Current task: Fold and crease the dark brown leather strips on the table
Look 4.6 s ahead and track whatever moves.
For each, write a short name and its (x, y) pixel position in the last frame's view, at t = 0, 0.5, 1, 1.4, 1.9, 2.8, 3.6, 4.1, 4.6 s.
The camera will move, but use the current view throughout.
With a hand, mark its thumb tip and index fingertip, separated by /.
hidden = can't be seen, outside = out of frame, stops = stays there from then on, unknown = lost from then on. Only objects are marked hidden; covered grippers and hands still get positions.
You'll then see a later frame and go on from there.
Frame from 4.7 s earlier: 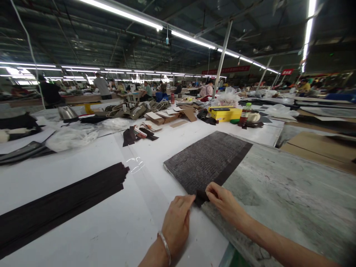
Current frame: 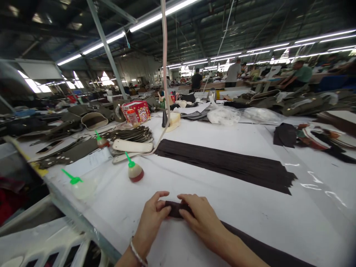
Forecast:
dark brown leather strip: (253, 244) (232, 233) (227, 231) (225, 230) (223, 228) (245, 234) (258, 240) (266, 247) (247, 245)
left hand: (172, 207)/(170, 194) (161, 221)/(170, 210) (159, 224)/(165, 211) (158, 225)/(165, 211) (154, 222)/(164, 212) (160, 218)/(174, 209) (162, 219)/(181, 211) (152, 208)/(170, 206) (170, 221)/(182, 209)
right hand: (185, 210)/(178, 199) (175, 207)/(169, 207) (173, 208)/(164, 209) (172, 213)/(165, 212) (173, 214)/(161, 204) (188, 218)/(183, 220) (202, 226)/(197, 228) (209, 231)/(204, 232) (193, 223)/(187, 220)

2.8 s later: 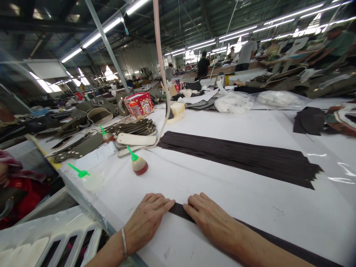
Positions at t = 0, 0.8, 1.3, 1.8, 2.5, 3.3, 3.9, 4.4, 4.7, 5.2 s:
dark brown leather strip: (256, 232) (272, 240) (281, 248) (257, 243) (254, 245) (248, 245) (243, 248) (236, 240) (239, 241) (244, 244)
left hand: (163, 211)/(178, 203) (166, 212)/(184, 205) (155, 202)/(174, 200) (174, 215)/(186, 203) (171, 216)/(185, 205) (191, 226)/(204, 212) (188, 227)/(207, 215) (221, 233)/(233, 225) (221, 237)/(235, 227) (217, 241)/(245, 233)
right hand: (193, 212)/(187, 214) (207, 221)/(202, 223) (215, 227)/(209, 227) (197, 217)/(191, 214) (224, 230)/(217, 232) (228, 235)/(216, 230) (272, 262)/(247, 250) (250, 241)/(242, 241) (266, 254)/(258, 254) (286, 266)/(271, 260)

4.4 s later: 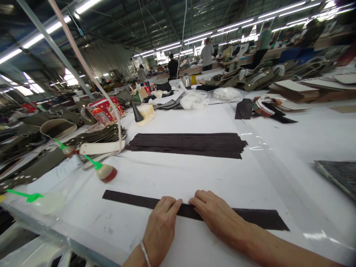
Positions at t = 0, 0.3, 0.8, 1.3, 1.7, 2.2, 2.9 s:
dark brown leather strip: (186, 211) (188, 211) (191, 211) (188, 210) (183, 210) (189, 210) (193, 212)
left hand: (175, 209)/(184, 200) (175, 212)/(186, 201) (173, 217)/(192, 202) (169, 217)/(197, 205) (206, 215)/(222, 208) (212, 225)/(235, 214) (222, 224)/(241, 220)
right hand: (197, 208)/(192, 209) (206, 213)/(201, 214) (215, 216)/(208, 215) (234, 220)/(224, 217) (237, 220)/(232, 221) (257, 224)/(258, 229) (290, 234)/(278, 232)

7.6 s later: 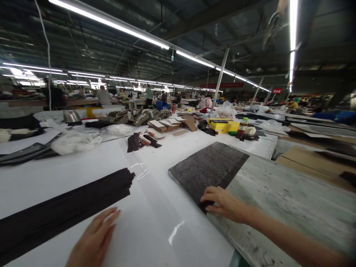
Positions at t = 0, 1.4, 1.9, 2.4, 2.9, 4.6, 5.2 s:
dark brown leather strip: (228, 177) (233, 175) (238, 190) (245, 215) outside outside (177, 228)
left hand: (113, 227)/(121, 213) (198, 228)/(207, 216) (198, 226)/(209, 208) (198, 225)/(209, 211) (140, 238)/(154, 236) unknown
right hand: (209, 209)/(203, 205) (215, 198)/(210, 200) unknown

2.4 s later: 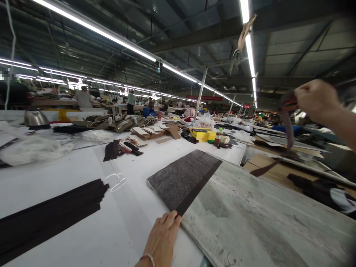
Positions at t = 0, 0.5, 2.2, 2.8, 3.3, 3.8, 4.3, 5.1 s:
dark brown leather strip: (207, 217) (210, 265) hidden (148, 239) hidden hidden hidden hidden
left hand: (170, 233)/(182, 218) (99, 254)/(118, 250) unknown

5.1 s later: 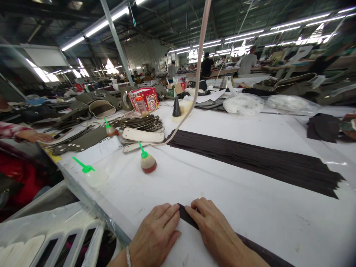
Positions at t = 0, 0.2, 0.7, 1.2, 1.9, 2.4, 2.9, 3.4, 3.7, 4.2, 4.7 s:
dark brown leather strip: (256, 249) (255, 248) (253, 247) (257, 249) (286, 266) outside outside outside outside outside outside
left hand: (176, 229)/(183, 213) (175, 229)/(182, 213) (173, 228)/(181, 213) (171, 226)/(181, 214) (172, 219)/(193, 206) (178, 221)/(200, 214) (190, 220)/(209, 217) (210, 241)/(231, 231) (207, 242)/(237, 235) (230, 250)/(257, 247) (195, 236)/(217, 229)
right hand: (195, 217)/(185, 214) (196, 220)/(184, 212) (195, 219)/(180, 205) (199, 221)/(180, 201) (204, 224)/(196, 220) (221, 233)/(208, 228) (241, 245)/(226, 241) (253, 254)/(242, 251) outside outside outside

